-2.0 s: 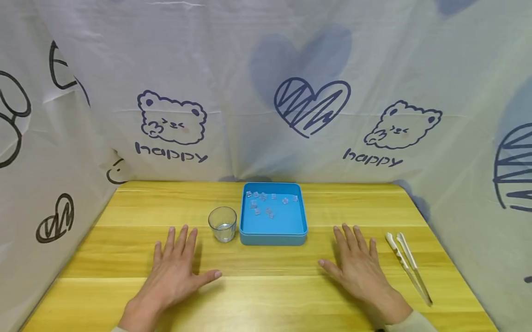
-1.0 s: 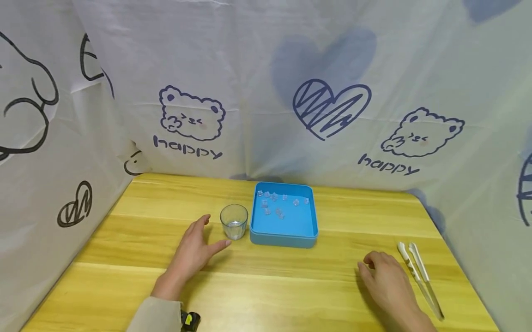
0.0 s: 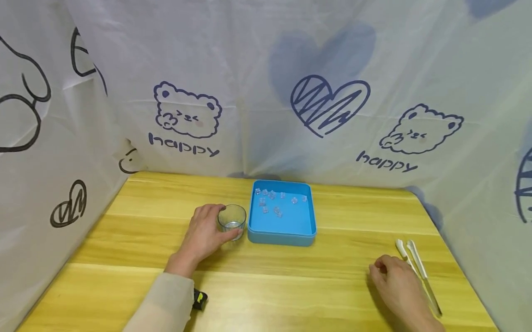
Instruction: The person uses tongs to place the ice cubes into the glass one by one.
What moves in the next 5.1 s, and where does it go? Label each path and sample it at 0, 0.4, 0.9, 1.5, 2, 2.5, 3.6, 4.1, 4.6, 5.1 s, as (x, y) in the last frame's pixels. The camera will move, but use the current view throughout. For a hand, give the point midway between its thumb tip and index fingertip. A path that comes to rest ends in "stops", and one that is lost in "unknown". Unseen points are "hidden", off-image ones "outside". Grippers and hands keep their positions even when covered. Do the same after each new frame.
small clear glass: (233, 222) (233, 222) (233, 222) (233, 222) (233, 223) (234, 232) (249, 254) (255, 257) stops
white-tipped metal tongs: (420, 274) (420, 274) (420, 274) (416, 269) (416, 270) (416, 270) (414, 266) (414, 267) (414, 267) (415, 263)
left hand: (232, 215) (233, 216) (232, 216) (232, 216) (232, 217) (235, 225) (248, 248) (254, 252) unknown
right hand: (366, 262) (376, 262) (408, 265) (411, 281) (412, 282) (413, 282) (410, 280) (410, 280) (409, 281) (410, 275)

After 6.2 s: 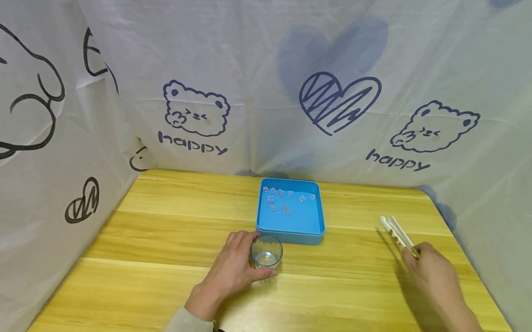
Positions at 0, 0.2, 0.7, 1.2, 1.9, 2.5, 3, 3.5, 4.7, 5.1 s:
white-tipped metal tongs: (404, 243) (394, 235) (363, 220) (334, 215) (311, 214) (308, 216) stops
right hand: (401, 246) (393, 241) (364, 228) (339, 221) (320, 219) (316, 219) (314, 220) stops

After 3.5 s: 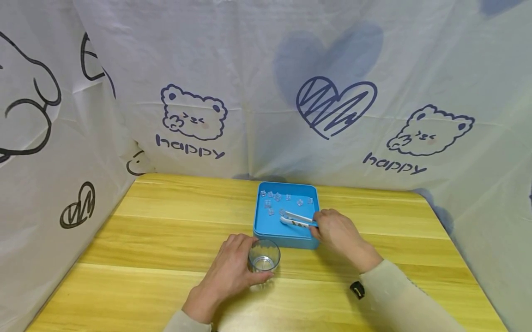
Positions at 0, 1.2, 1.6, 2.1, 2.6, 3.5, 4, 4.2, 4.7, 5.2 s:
white-tipped metal tongs: (303, 221) (304, 222) (303, 222) (304, 222) (307, 229) (295, 255) stops
clear ice cube: (284, 217) (284, 216) (285, 216) (285, 215) (283, 217) (266, 245) stops
right hand: (311, 225) (311, 226) (310, 226) (313, 227) (314, 233) (303, 257) stops

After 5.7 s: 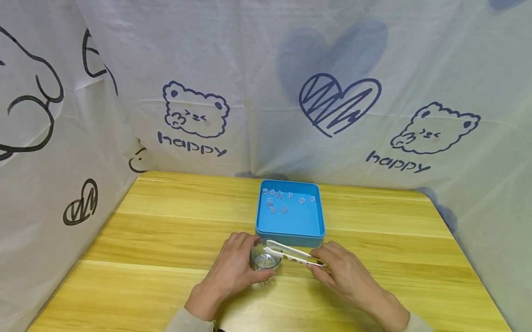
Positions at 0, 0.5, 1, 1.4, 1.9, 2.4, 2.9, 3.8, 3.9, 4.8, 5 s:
white-tipped metal tongs: (296, 255) (296, 256) (304, 233) (307, 208) (304, 208) (302, 211) (302, 212) stops
right hand: (303, 257) (304, 257) (312, 237) (316, 215) (313, 216) (310, 217) stops

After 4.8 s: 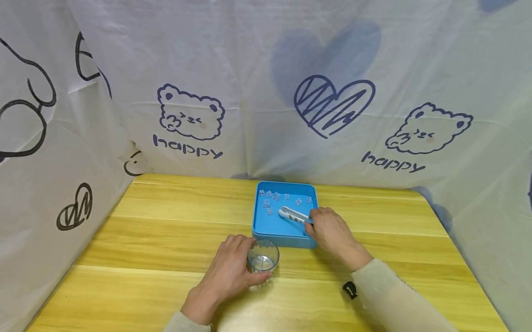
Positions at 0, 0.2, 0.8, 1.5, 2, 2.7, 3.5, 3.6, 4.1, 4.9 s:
white-tipped metal tongs: (299, 217) (299, 217) (300, 217) (301, 222) (296, 239) (290, 255) stops
clear ice cube: (281, 211) (281, 211) (281, 209) (278, 211) (269, 228) (261, 245) (262, 248) (263, 249) (263, 250) hidden
right hand: (306, 221) (305, 221) (307, 222) (308, 228) (306, 243) (299, 258) stops

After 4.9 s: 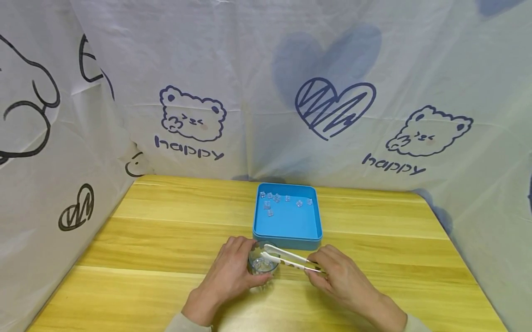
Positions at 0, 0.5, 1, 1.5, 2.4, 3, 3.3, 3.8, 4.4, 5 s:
white-tipped metal tongs: (293, 259) (299, 242) (300, 215) (296, 211) (294, 212) (290, 213) (286, 214) stops
right hand: (301, 261) (307, 246) (307, 222) (303, 218) (301, 218) (297, 218) (293, 220) stops

